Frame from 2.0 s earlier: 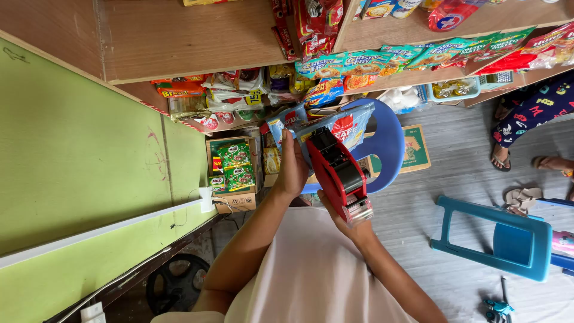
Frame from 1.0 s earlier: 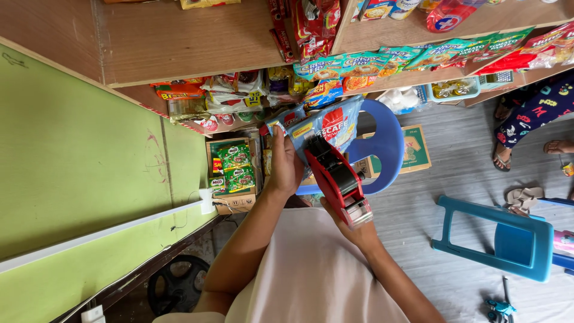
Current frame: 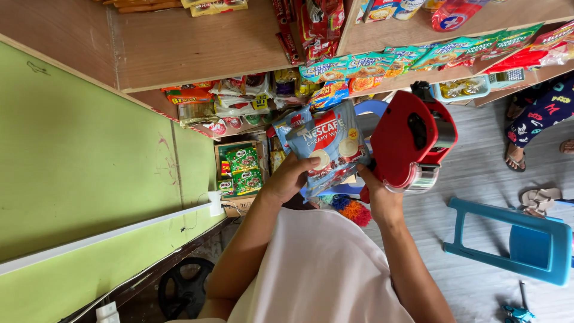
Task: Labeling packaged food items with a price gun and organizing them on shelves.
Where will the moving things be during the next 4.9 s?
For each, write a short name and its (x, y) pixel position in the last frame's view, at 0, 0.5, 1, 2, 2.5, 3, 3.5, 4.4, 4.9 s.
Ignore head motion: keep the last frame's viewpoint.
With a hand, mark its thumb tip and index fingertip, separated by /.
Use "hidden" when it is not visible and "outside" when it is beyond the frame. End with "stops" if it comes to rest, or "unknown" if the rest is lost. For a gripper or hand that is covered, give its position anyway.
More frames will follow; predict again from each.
red price gun: (413, 139) (428, 136) (435, 136) (337, 175) (336, 174) (337, 178) (341, 181) (346, 134) (351, 136)
blue Nescafe sachet strip: (326, 145) (339, 155) (346, 164) (340, 134) (340, 133) (341, 134) (330, 133) (269, 163) (282, 165)
left hand: (316, 160)/(326, 142) (326, 172)/(338, 152) (327, 158)/(331, 156) (293, 129)/(326, 137) (287, 131)/(320, 125) (285, 133)/(321, 130) (286, 130)/(317, 128) (232, 169)/(247, 155) (251, 180)/(261, 168)
right hand: (359, 167)/(368, 159) (369, 160)/(381, 151) (378, 158)/(386, 149) (325, 202)/(329, 191) (325, 198)/(329, 184) (324, 201)/(329, 189) (329, 206)/(332, 195) (341, 152)/(348, 156) (343, 154)/(362, 152)

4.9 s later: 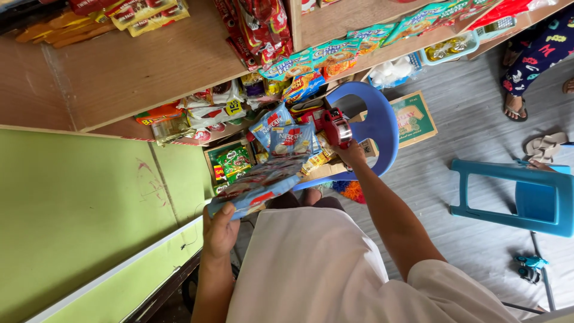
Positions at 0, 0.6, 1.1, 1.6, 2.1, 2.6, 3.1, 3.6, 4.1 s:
blue Nescafe sachet strip: (258, 185) (298, 192) (270, 190) (250, 210) (239, 190) (255, 164) (248, 181) (223, 195) (233, 210)
left hand: (228, 207)/(237, 191) (281, 221)/(284, 217) (252, 222)/(251, 207) (232, 218)/(220, 206) (202, 195)/(194, 165) (240, 200)/(239, 185) (227, 205)/(225, 182) (208, 202)/(200, 190) (214, 233)/(203, 201)
right hand: (330, 148)/(350, 142) (327, 157)/(300, 173) (292, 172)/(277, 162) (269, 232)/(265, 195) (255, 206)/(261, 188) (263, 186)/(273, 154) (266, 200)/(276, 165) (252, 226)/(274, 208) (255, 210)/(263, 195)

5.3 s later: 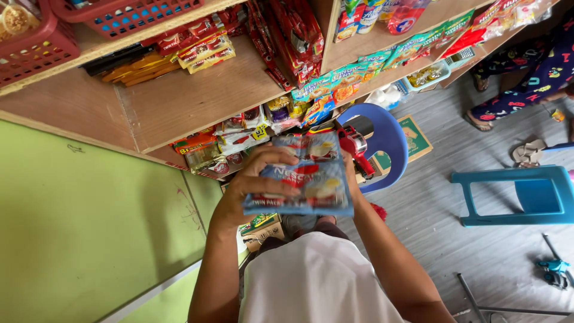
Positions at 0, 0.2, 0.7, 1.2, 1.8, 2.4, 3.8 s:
blue Nescafe sachet strip: (303, 178) (305, 164) (308, 163) (293, 177) (295, 181) (300, 182) (226, 188)
left hand: (287, 207)/(296, 194) (280, 218)/(295, 197) (290, 231)/(294, 196) (283, 167)/(273, 151) (293, 178)/(282, 159) (286, 176)/(275, 159) (188, 185)/(198, 156)
right hand: (326, 158)/(317, 153) (353, 137)/(330, 128) (333, 153)/(335, 128) (312, 184)/(315, 140) (322, 178)/(316, 146) (322, 166)/(314, 154) (318, 174)/(320, 164)

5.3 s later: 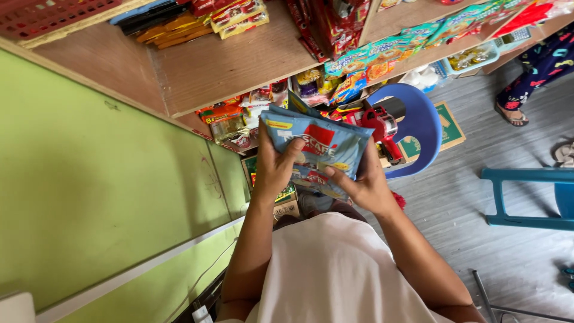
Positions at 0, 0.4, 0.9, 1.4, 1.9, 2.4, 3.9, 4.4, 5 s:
blue Nescafe sachet strip: (316, 148) (305, 138) (299, 148) (192, 60) (165, 4) hidden hidden hidden hidden
left hand: (302, 137)/(281, 102) (283, 124)/(265, 105) (282, 156)/(271, 136) (202, 117)/(163, 104) outside outside outside outside (260, 2)/outside
right hand: (326, 171)/(344, 134) (320, 170)/(340, 120) (309, 148)/(311, 126) (204, 47)/(200, 19) outside outside (284, 121)/(278, 94) (318, 152)/(316, 130) (358, 176)/(358, 158)

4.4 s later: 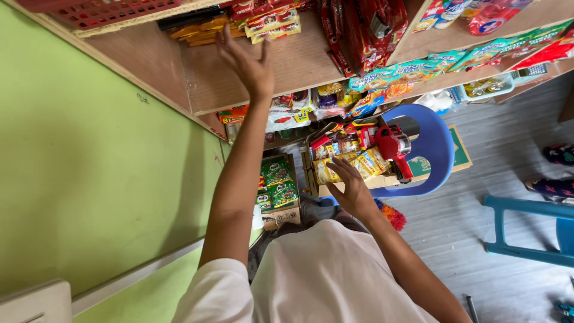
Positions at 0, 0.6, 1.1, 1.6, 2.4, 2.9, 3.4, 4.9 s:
green Milo sachet strip: (279, 182) (279, 182) (279, 182) (279, 182) (279, 182) (282, 178) (294, 184) (481, 171)
left hand: (266, 34)/(224, 24) (288, 41)/(251, 26) (292, 200)/(281, 193) (306, 211)/(298, 205) (306, 212)/(299, 214) (291, 196)/(277, 203) (299, 198)/(295, 195) (393, 175)/(372, 149)
right hand: (328, 185)/(328, 163) (365, 210)/(366, 192) (364, 206)/(364, 192) (349, 193)/(346, 175) (346, 194)/(341, 180) (339, 193)/(340, 180) (345, 193)/(343, 178) (409, 180)/(437, 155)

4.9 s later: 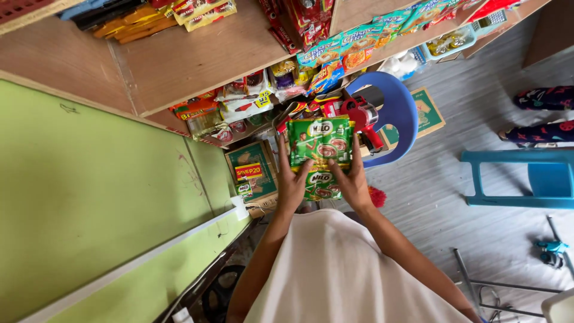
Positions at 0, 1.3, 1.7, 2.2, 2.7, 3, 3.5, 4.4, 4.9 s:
green Milo sachet strip: (320, 154) (430, 116) (427, 115) (357, 123) (302, 133) (288, 135) (286, 136) (273, 127) (274, 136)
left hand: (311, 158)/(287, 135) (385, 162)/(356, 134) (361, 153)/(348, 155) (293, 119)/(287, 115) (253, 113)/(257, 105) (241, 118)/(248, 109) (241, 114)/(247, 109) (226, 130)/(228, 116) (250, 152)/(257, 141)
right hand: (329, 161)/(355, 131) (429, 101)/(393, 96) (430, 94)/(382, 97) (389, 111)/(353, 113) (337, 140)/(328, 134) (321, 138)/(325, 128) (322, 160)/(325, 141) (312, 136)/(306, 114) (306, 132)/(286, 137)

